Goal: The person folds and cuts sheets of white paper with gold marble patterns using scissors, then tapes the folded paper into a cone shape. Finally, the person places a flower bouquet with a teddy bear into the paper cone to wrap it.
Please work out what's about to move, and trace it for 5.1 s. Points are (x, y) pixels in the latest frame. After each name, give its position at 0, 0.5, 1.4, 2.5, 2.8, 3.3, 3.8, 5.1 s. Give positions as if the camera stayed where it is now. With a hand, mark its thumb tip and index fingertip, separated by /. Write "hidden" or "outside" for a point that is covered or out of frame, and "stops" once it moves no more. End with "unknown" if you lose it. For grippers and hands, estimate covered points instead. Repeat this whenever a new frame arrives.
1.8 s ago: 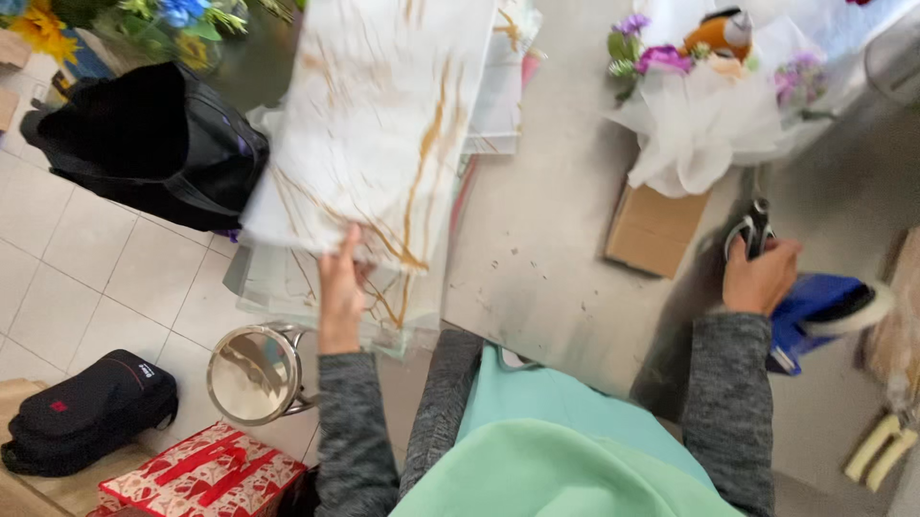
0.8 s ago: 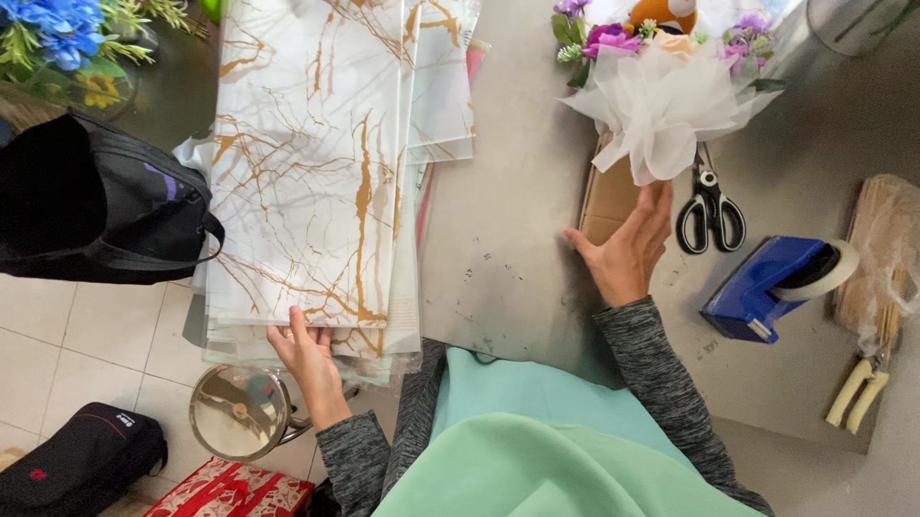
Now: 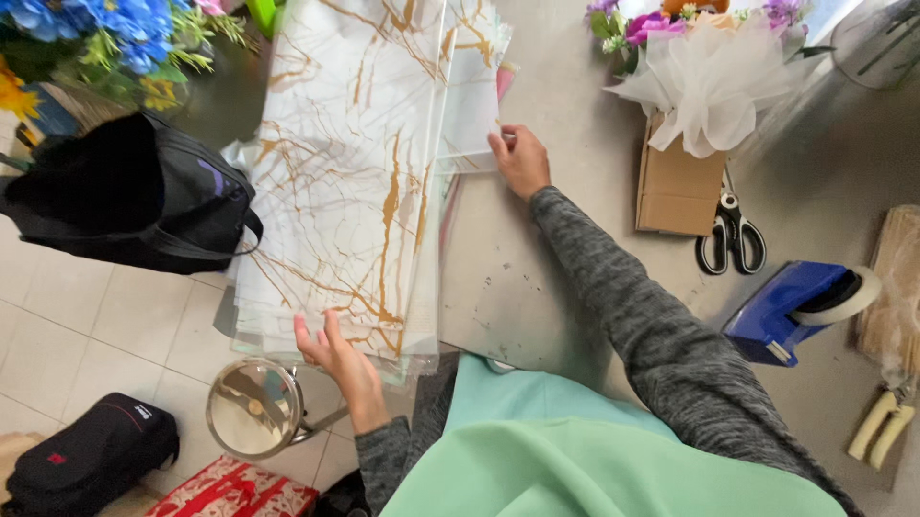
large white and gold marble paper sheet: (345, 172) (345, 172) (345, 172) (279, 267) (264, 270) (268, 250) (296, 201) (365, 300)
small white and gold marble paper pieces: (471, 98) (527, 123) (499, 105) (512, 120) stops
left hand: (330, 310)/(295, 317) (452, 282)/(455, 266) (444, 175)/(409, 149) (330, 338)/(299, 326) (316, 335)/(292, 322) (330, 317)/(282, 325) (353, 282)/(311, 266) (355, 292)/(339, 281)
right hand: (488, 135)/(503, 129) (577, 162)/(582, 156) (542, 167)/(555, 157) (389, 311)/(381, 308) (373, 312)/(371, 313) (372, 308)/(389, 284) (364, 253)/(379, 239) (367, 393)/(371, 370)

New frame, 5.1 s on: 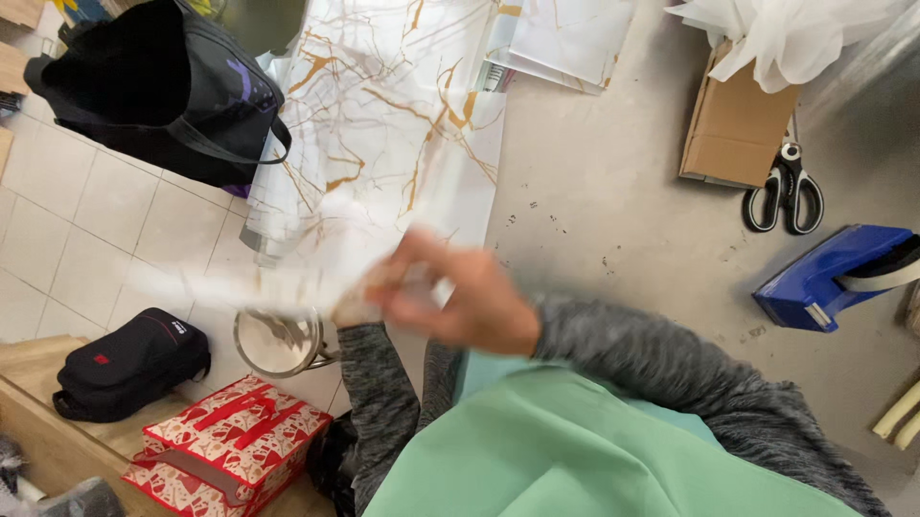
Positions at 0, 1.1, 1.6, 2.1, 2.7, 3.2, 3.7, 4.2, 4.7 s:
large white and gold marble paper sheet: (388, 201) (456, 245) (507, 233) (494, 250) (598, 160) (717, 62) (608, 169) (601, 184) (615, 185)
left hand: (380, 223)/(365, 212) (403, 263)/(377, 243) (342, 281)/(326, 238) (399, 285)/(379, 286) (455, 85)/(421, 41) (321, 53)/(375, 80) (509, 214)/(492, 204) (500, 266)/(470, 250) (520, 262)/(500, 262)
right hand: (384, 306)/(390, 283) (484, 262)/(482, 249) (568, 232)/(579, 219) (583, 315)/(559, 271) (713, 173)/(759, 140) (884, 52)/(878, 95) (629, 298)/(623, 290) (638, 306)/(659, 288) (655, 294)/(687, 270)

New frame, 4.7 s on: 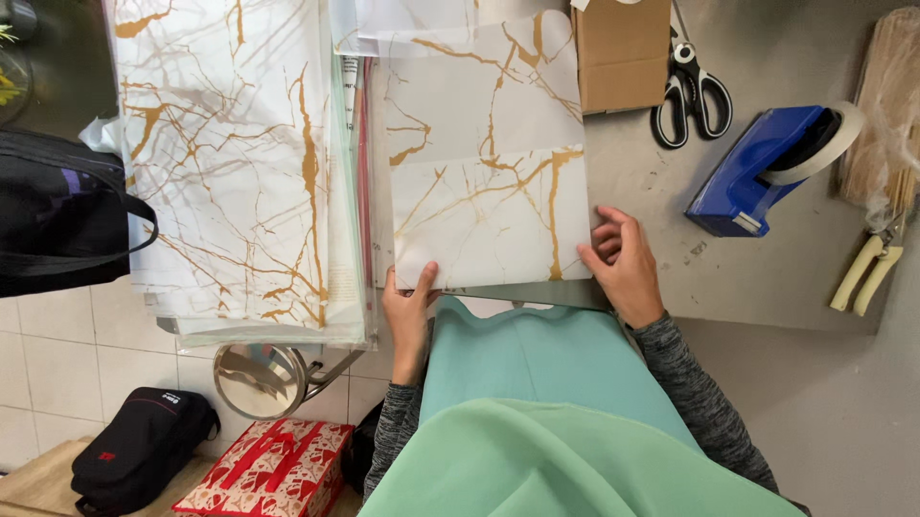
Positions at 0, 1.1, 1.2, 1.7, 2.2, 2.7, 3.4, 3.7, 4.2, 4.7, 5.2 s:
large white and gold marble paper sheet: (486, 165) (406, 156) (403, 154) (426, 173) (402, 173) (432, 180) (444, 195) (450, 203) (488, 194) stops
left hand: (436, 261)/(420, 264) (390, 286)/(355, 284) (384, 283)/(358, 286) (399, 252)/(408, 256) (417, 261)/(428, 281) (414, 246)/(426, 244) (369, 278)/(370, 268) (380, 286)/(381, 262) (485, 282)/(498, 249) (509, 293)/(507, 247) (526, 304)/(514, 249)
right hand: (581, 246)/(606, 211) (521, 145)/(546, 132) (503, 138)/(524, 118) (498, 131)/(508, 103) (527, 228)/(532, 210) (481, 227)/(502, 193) (536, 224)/(557, 190) (531, 227)/(552, 188) (523, 225)/(543, 184) (534, 183)/(540, 179) (516, 207)/(539, 180)

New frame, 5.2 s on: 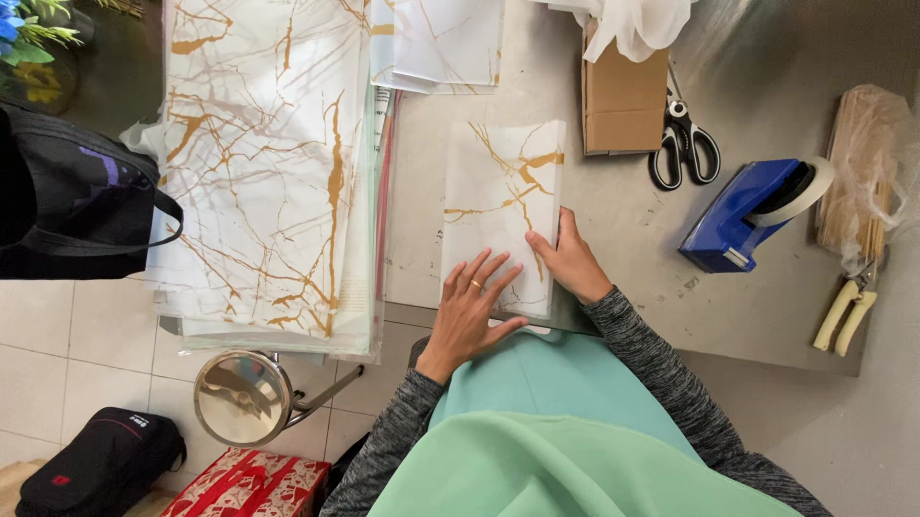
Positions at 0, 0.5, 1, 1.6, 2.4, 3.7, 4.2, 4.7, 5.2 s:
black and white scissors: (681, 132) (681, 132) (681, 132) (681, 132) (679, 172) (577, 295) (565, 289) (560, 282) (552, 246)
large white and gold marble paper sheet: (502, 215) (491, 171) (447, 175) (452, 175) (461, 158) (479, 177) (474, 176) (473, 177) (468, 194)
left hand: (532, 321)/(524, 268) (459, 278)/(497, 241) (444, 234)/(462, 219) (462, 234)/(474, 222) (476, 215)/(493, 205) (504, 229)/(522, 226) (503, 231)/(516, 231) (505, 228)/(519, 231) (502, 251)/(531, 273)
right hand: (527, 230)/(548, 208) (516, 189)/(523, 156) (495, 207)/(517, 185) (496, 215)/(508, 190) (668, 198)/(688, 196) (612, 307)/(556, 318) (595, 304)/(546, 315) (576, 296)/(541, 312) (568, 245)/(541, 268)

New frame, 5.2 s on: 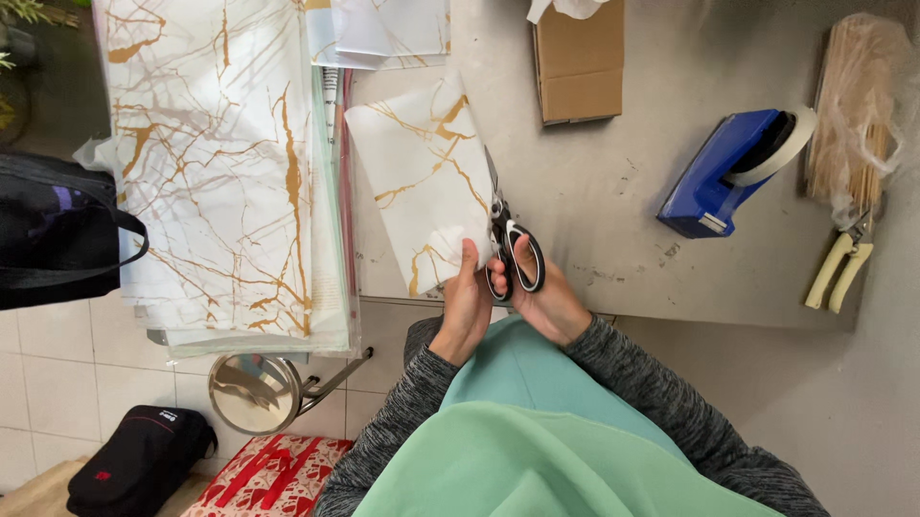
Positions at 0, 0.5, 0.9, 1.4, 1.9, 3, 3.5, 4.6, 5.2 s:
black and white scissors: (505, 234) (533, 165) (636, 140) (610, 148) stops
large white and gold marble paper sheet: (423, 182) (447, 234) (419, 225) (427, 233) (433, 163) (487, 148) (564, 134) (501, 211) (433, 227)
small white and gold marble paper pieces: (385, 29) (385, 29) (385, 29) (385, 29) (385, 29) (385, 29) (385, 29) (385, 29) outside
left hand: (463, 239)/(497, 259) (451, 308)/(450, 295) (383, 292)/(370, 279) (364, 253)/(374, 236) (344, 180)/(344, 138) (333, 145)/(338, 153) (334, 148)/(362, 135) (308, 54)/(288, 55) outside
right hand: (525, 230)/(501, 256) (537, 156)/(526, 177) (625, 163)/(661, 155) (598, 160)/(623, 143) (487, 166)/(484, 152) (570, 154)/(587, 156) (612, 161)/(622, 161) (535, 208)/(541, 203) (464, 208)/(466, 184)

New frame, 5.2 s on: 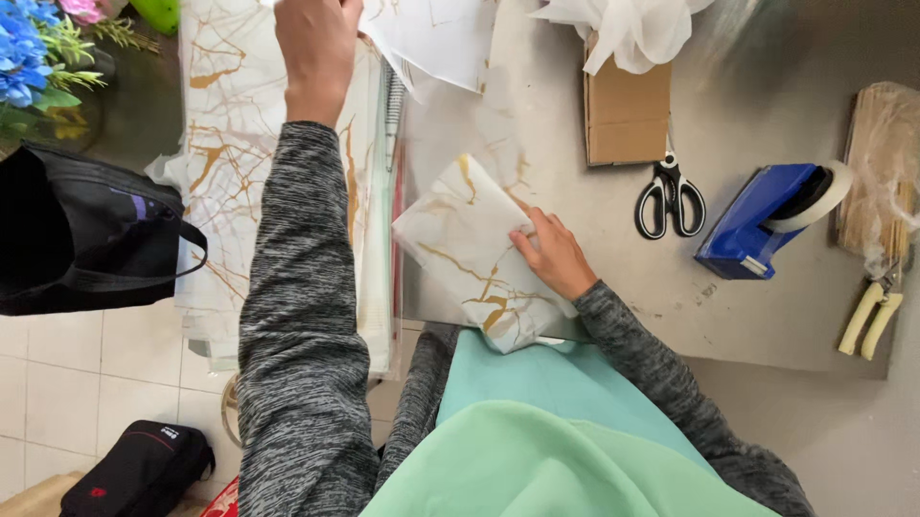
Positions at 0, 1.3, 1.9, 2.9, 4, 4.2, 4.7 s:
large white and gold marble paper sheet: (482, 251) (661, 204) (671, 189) (686, 192) (517, 245) (504, 251) (492, 247)
small white and gold marble paper pieces: (436, 36) (495, 95) stops
white and gold marble paper piece: hidden (403, 217) (478, 245) (493, 252) (448, 262) hidden hidden
left hand: outside/(342, 4) (381, 307)/(381, 309) (434, 321)/(432, 315) (446, 324)/(442, 318) (431, 296)/(451, 293) (452, 298)/(455, 298) (445, 296)/(455, 303)
right hand: (514, 235)/(514, 212) (692, 220)/(700, 197) (709, 215)/(719, 193) (718, 216)/(725, 206) (555, 242)/(558, 242) (547, 251)/(552, 240) (489, 312)/(499, 260)

